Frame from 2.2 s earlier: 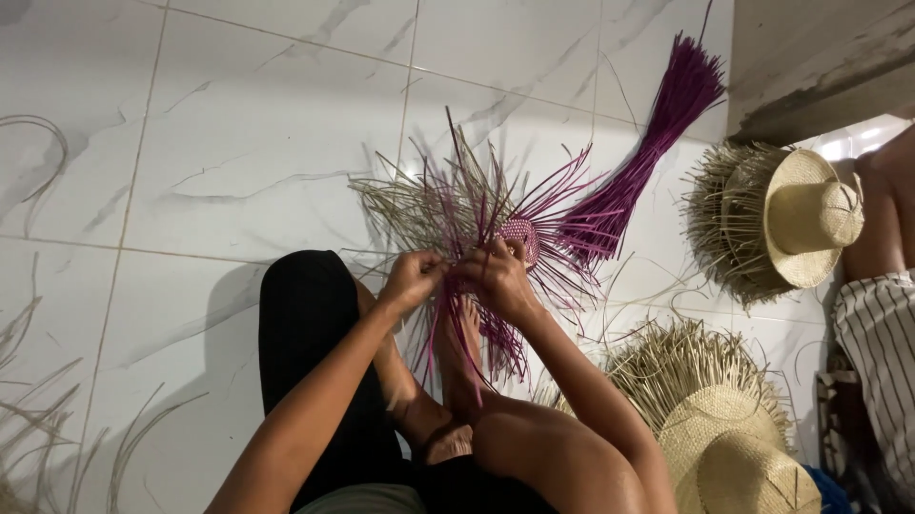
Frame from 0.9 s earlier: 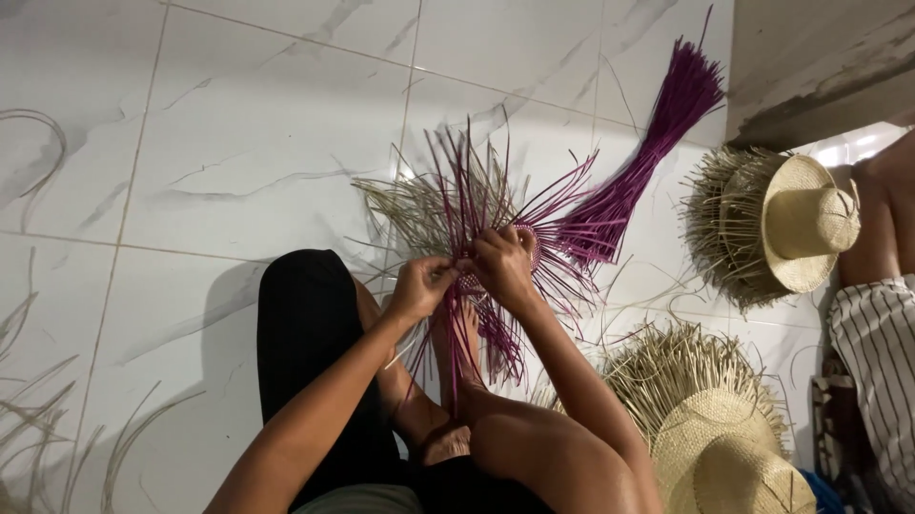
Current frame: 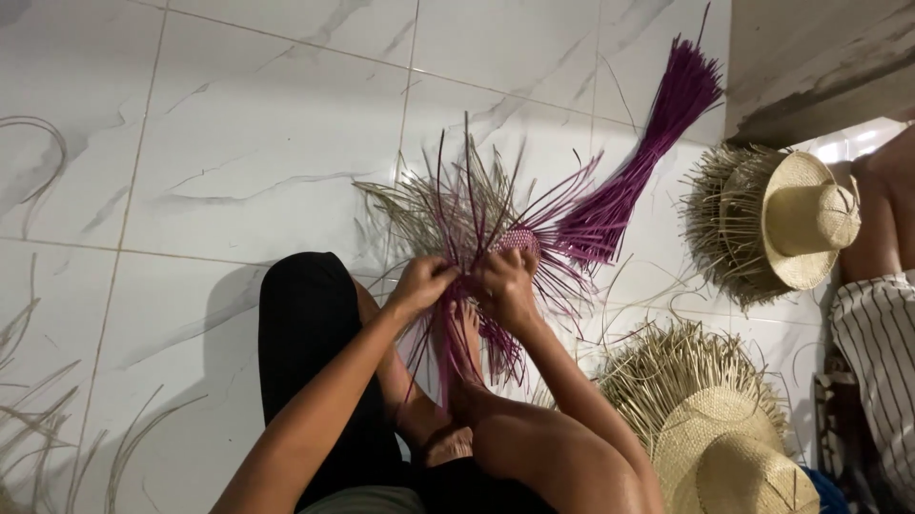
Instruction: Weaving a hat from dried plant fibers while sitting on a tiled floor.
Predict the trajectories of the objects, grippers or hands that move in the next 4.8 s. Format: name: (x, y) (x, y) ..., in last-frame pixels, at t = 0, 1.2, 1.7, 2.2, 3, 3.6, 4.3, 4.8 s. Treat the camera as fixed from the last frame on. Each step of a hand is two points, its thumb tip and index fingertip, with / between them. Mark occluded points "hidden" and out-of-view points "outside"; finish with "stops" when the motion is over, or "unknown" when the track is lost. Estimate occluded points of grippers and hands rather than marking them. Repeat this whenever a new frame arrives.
left hand: (458, 275)/(455, 274) (463, 270)/(455, 279) (453, 270)/(453, 279) (457, 272)/(451, 278) (461, 261)/(446, 278) (470, 273)/(455, 285) (465, 262)/(453, 262) (456, 254)/(438, 276)
right hand: (462, 282)/(471, 281) (463, 274)/(472, 271) (465, 277)/(469, 278) (467, 258)/(474, 255) (428, 311)/(429, 295) (510, 370)/(506, 361) (469, 264)/(467, 259) (473, 276)/(468, 273)

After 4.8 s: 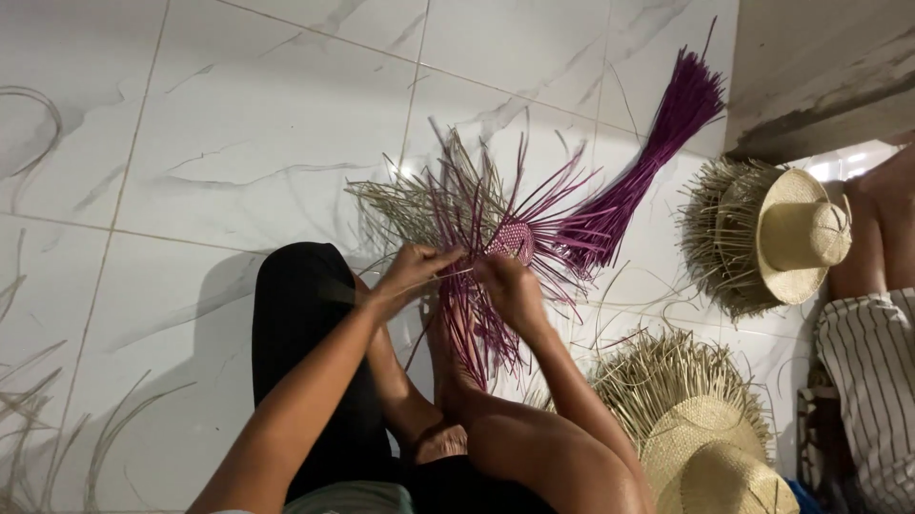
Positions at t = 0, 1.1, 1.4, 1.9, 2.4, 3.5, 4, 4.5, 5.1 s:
left hand: (457, 256)/(438, 276) (445, 271)/(446, 270) (447, 270)/(443, 267) (445, 271)/(445, 268) (444, 271)/(445, 272) (449, 276)/(451, 268) (456, 273)/(456, 270) stops
right hand: (474, 279)/(468, 275) (475, 285)/(474, 262) (455, 265)/(457, 265) (453, 277)/(454, 274) (449, 282)/(454, 283) (458, 269)/(460, 273) (464, 280)/(464, 284) stops

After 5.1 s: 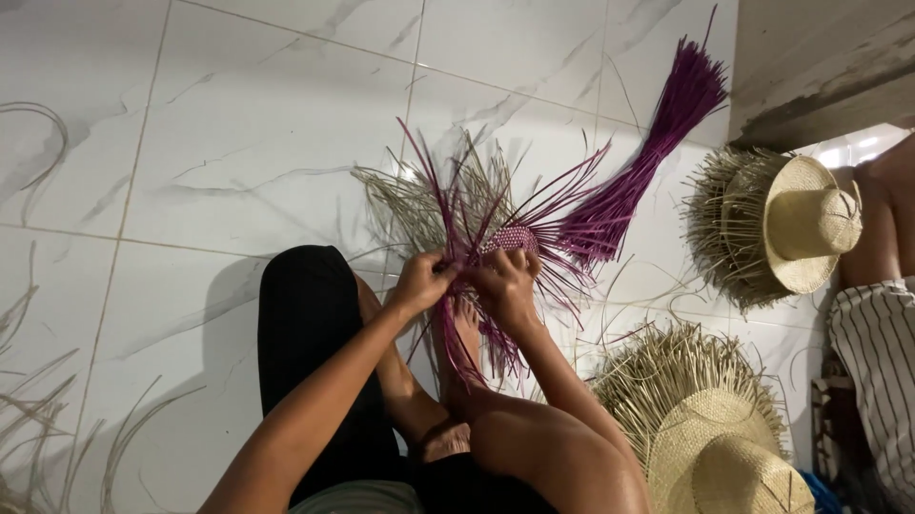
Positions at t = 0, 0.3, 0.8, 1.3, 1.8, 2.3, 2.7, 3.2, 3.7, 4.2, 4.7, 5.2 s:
left hand: (461, 269)/(459, 271) (465, 276)/(461, 275) (466, 267)/(456, 275) (461, 255)/(448, 275) (468, 251)/(457, 267) (471, 274)/(462, 264) (468, 270)/(460, 281) (473, 288)/(465, 282) (461, 280)/(456, 280) (446, 275)/(443, 270) stops
right hand: (466, 275)/(470, 276) (473, 262)/(475, 265) (466, 287)/(475, 283) (462, 319)/(449, 315) (467, 309)/(459, 308) (472, 274)/(466, 264) (440, 301)/(433, 298) (400, 327)/(404, 330) (468, 282)/(464, 308) (467, 280)/(462, 291) (475, 277)/(471, 275) (448, 263)/(460, 262)

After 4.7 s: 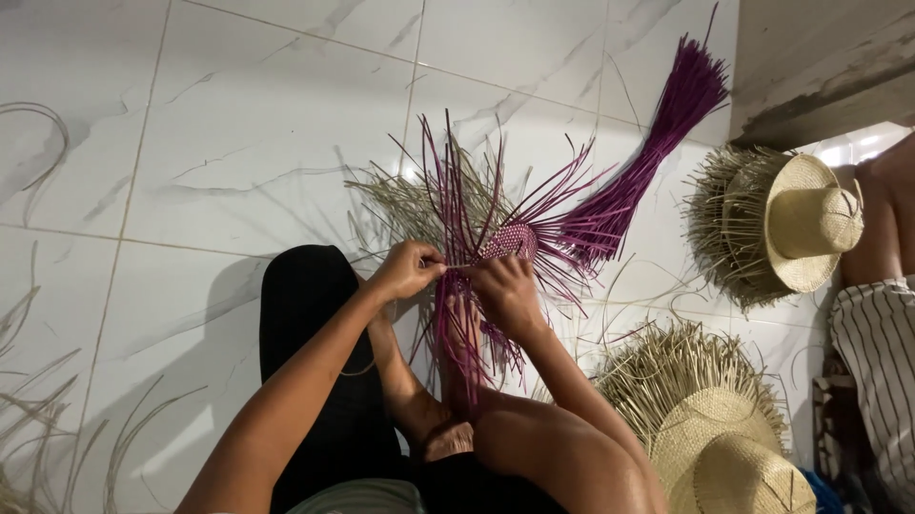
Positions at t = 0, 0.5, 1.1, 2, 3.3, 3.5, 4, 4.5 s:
left hand: (444, 270)/(443, 266) (440, 269)/(439, 267) (442, 265)/(437, 265) (453, 268)/(456, 263) (461, 269)/(460, 268) (459, 272)/(457, 270) (465, 267)/(465, 267) (470, 266)/(466, 270)
right hand: (473, 276)/(469, 275) (446, 263)/(457, 261) (450, 257)/(462, 254) (467, 260)/(466, 256) (471, 268)/(469, 266) (475, 259)/(477, 257) (473, 267)/(476, 261) (481, 258)/(481, 262)

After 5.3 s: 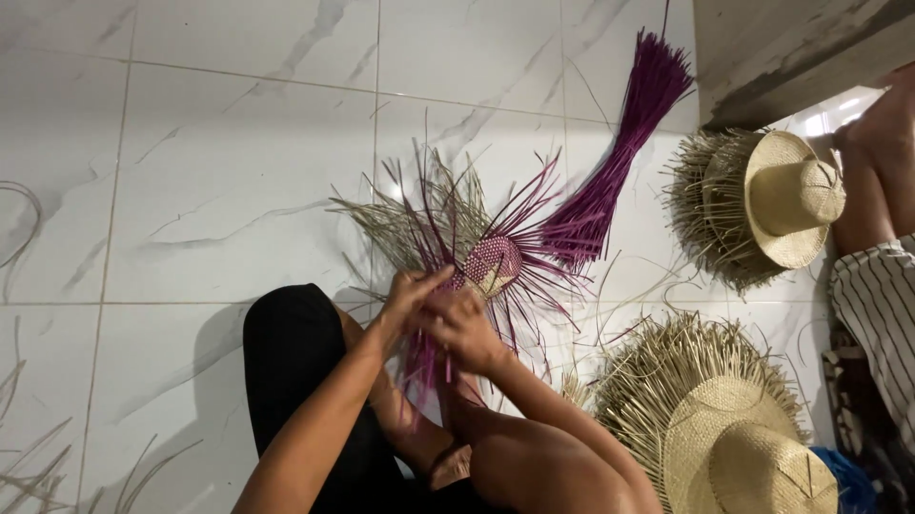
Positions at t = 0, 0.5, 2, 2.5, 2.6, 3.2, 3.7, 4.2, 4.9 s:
left hand: (444, 274)/(433, 289) (450, 277)/(434, 293) (440, 284)/(431, 289) (424, 292)/(419, 286) (422, 293)/(418, 288) (419, 288)/(418, 284) stops
right hand: (425, 337)/(413, 320) (470, 328)/(468, 323) (435, 301)/(433, 301) (439, 295)/(434, 303) (439, 294)/(434, 305) (452, 293)/(454, 298) (425, 280)/(432, 274) (422, 292)/(426, 293) (427, 275)/(434, 267)

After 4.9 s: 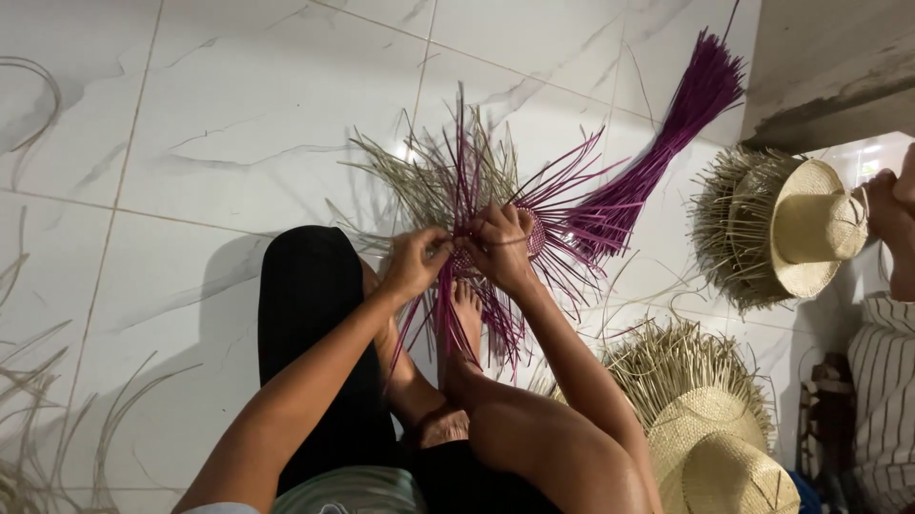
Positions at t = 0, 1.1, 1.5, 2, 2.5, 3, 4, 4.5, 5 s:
left hand: (450, 246)/(451, 243) (460, 251)/(460, 245) (461, 253)/(460, 253) (463, 250)/(454, 262) (468, 250)/(454, 259) (469, 248)/(461, 258) (466, 236)/(458, 246) (458, 252)/(445, 253) (449, 250)/(446, 244)
right hand: (459, 242)/(467, 235) (465, 237)/(473, 234) (471, 257)/(469, 259) (469, 261)/(473, 264) (467, 242)/(479, 241) (475, 274)/(471, 279) (473, 249)/(470, 247) (479, 254)/(482, 276) (474, 255)/(470, 265)

